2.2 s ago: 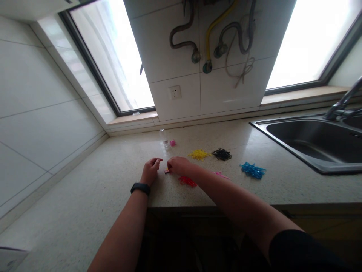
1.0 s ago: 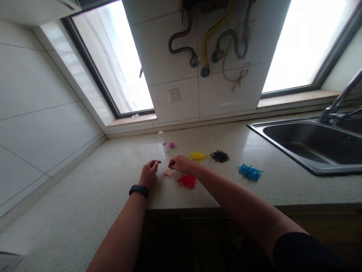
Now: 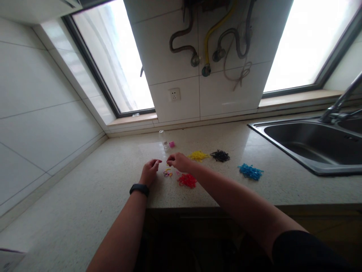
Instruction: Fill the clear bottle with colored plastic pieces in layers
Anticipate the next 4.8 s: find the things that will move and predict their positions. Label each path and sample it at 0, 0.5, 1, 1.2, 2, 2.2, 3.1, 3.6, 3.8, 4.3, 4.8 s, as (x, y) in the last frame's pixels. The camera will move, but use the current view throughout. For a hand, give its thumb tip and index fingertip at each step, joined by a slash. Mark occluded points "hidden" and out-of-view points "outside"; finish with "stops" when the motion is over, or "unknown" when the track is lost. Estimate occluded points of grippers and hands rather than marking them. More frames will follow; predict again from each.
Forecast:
yellow rubber band: (170, 167) (167, 163) (192, 172) (202, 176) (203, 154) hidden hidden hidden hidden hidden hidden
pink rubber band: hidden hidden hidden hidden hidden hidden hidden (164, 172) (162, 173) (171, 159) (200, 163)
left hand: (159, 161)/(162, 162) (159, 161)/(162, 162) (160, 162)/(162, 163) (160, 162)/(162, 163) (161, 163)/(163, 164) (162, 163)/(163, 164) (165, 169)/(164, 168) (165, 171)/(163, 172) (164, 171)/(163, 172) (171, 160)/(170, 162) (201, 163)/(196, 171)
right hand: (168, 164)/(167, 164) (167, 162)/(168, 160) (196, 172)/(200, 166) (205, 177)/(212, 171) (204, 153)/(205, 152) (201, 152)/(199, 152) (257, 150)/(257, 151) (257, 151)/(257, 153) stops

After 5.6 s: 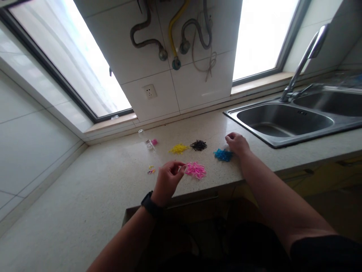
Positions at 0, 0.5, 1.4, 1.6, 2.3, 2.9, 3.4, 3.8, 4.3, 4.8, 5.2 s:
pink rubber band: (184, 167) (191, 172) hidden hidden hidden hidden hidden hidden hidden hidden hidden
pink rubber band: (160, 168) (160, 168) (160, 168) (160, 168) (160, 167) (159, 166) (174, 161) (199, 169) (207, 178) (219, 185) (219, 181)
left hand: (185, 167)/(185, 167) (191, 174)/(191, 174) (144, 163)/(145, 163) (143, 162)/(145, 162) (142, 161)/(144, 161) (142, 161)/(144, 161) (142, 161)/(144, 161) (143, 162)/(145, 163) (143, 165)/(144, 164) (148, 168)/(147, 166) (185, 195)/(180, 197)
right hand: (226, 137)/(227, 138) (226, 137)/(226, 138) (227, 137)/(227, 138) (227, 134)/(227, 135) (160, 165)/(159, 165) (159, 166)/(159, 166) (172, 161)/(174, 161) (198, 170)/(198, 169) (210, 180)/(208, 179) (225, 184)/(223, 184) (222, 182)/(221, 182)

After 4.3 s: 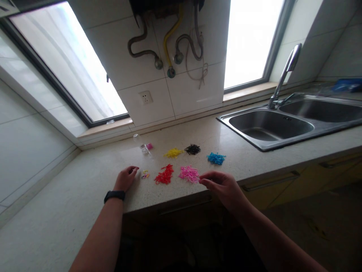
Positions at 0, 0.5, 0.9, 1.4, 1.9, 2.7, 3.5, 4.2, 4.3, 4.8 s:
pink rubber band: (199, 181) (209, 188) (211, 184) (191, 185) (194, 183) hidden hidden hidden hidden hidden
yellow rubber band: hidden hidden hidden hidden hidden hidden (142, 173) (145, 169) (149, 170) (161, 173)
left hand: (138, 169)/(138, 169) (142, 172)/(142, 170) (178, 199)/(174, 200) (178, 198)/(173, 199) (178, 198)/(173, 200) (140, 173)/(141, 169) (141, 171)/(141, 172) (143, 168)/(144, 168) (149, 168)/(150, 169) (161, 174)/(162, 176)
right hand: (201, 181)/(199, 181) (215, 185)/(213, 186) (213, 183)/(212, 184) (189, 182)/(189, 184) (192, 182)/(192, 183) (197, 163)/(198, 167) (198, 162)/(197, 166) (200, 163)/(198, 167) stops

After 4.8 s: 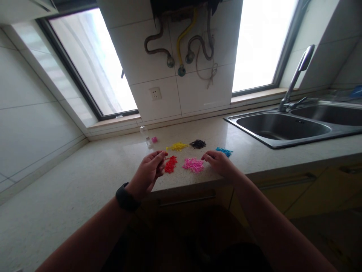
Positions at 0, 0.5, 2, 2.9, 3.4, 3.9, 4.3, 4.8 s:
yellow rubber band: (167, 153) (169, 151) (185, 176) (187, 181) (188, 184) (188, 183) (186, 183) (186, 148)
left hand: (167, 152)/(167, 157) (168, 154)/(168, 156) (180, 180)/(183, 179) (177, 188)/(185, 185) (180, 189)/(184, 186) (179, 188)/(183, 184) (179, 187)/(182, 184) (146, 161)/(146, 160)
right hand: (205, 156)/(203, 161) (205, 157)/(202, 161) (205, 157)/(203, 161) (205, 157)/(203, 161) (203, 161)/(200, 162) (194, 185)/(191, 184) (191, 185)/(189, 185) (188, 149)/(188, 150)

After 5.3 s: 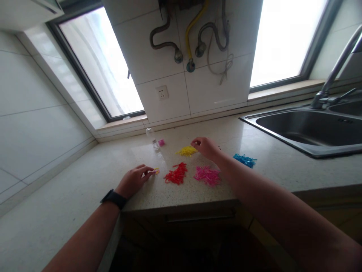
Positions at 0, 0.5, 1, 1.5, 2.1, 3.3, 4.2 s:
black rubber band: (154, 172) (153, 174) (150, 165) (176, 171) (181, 176) stops
left hand: (152, 173)/(155, 172) (149, 174)/(151, 174) (147, 168)/(146, 168) (172, 173)/(171, 174) (181, 178)/(181, 181) (180, 177)/(181, 181) (180, 179)/(176, 187)
right hand: (192, 144)/(192, 145) (194, 147)/(194, 148) (196, 144)/(195, 147) (188, 154)/(186, 155) (184, 181)/(180, 178) (183, 177)/(181, 174) (184, 177)/(187, 176)

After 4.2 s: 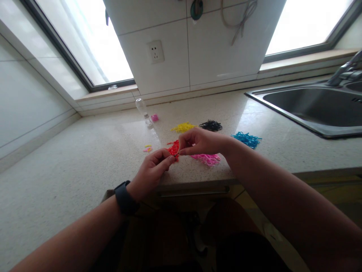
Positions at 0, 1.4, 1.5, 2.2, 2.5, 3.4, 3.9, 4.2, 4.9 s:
pink rubber band: (147, 150) (147, 150) (147, 150) (146, 150) (147, 147) (171, 149) (173, 151) (172, 151) (177, 151)
left hand: (175, 157)/(170, 166) (144, 140)/(146, 140) (147, 144)/(147, 143) (146, 149)/(145, 151) (147, 146)/(146, 147) (169, 149)/(169, 151) (171, 151)/(168, 149) (171, 153)/(166, 150) (173, 154)/(172, 151)
right hand: (180, 155)/(183, 154) (216, 115)/(215, 118) (216, 114)/(214, 116) (213, 112)/(212, 115) (207, 115)/(205, 118) (199, 122)/(199, 125) (199, 118)/(197, 122) stops

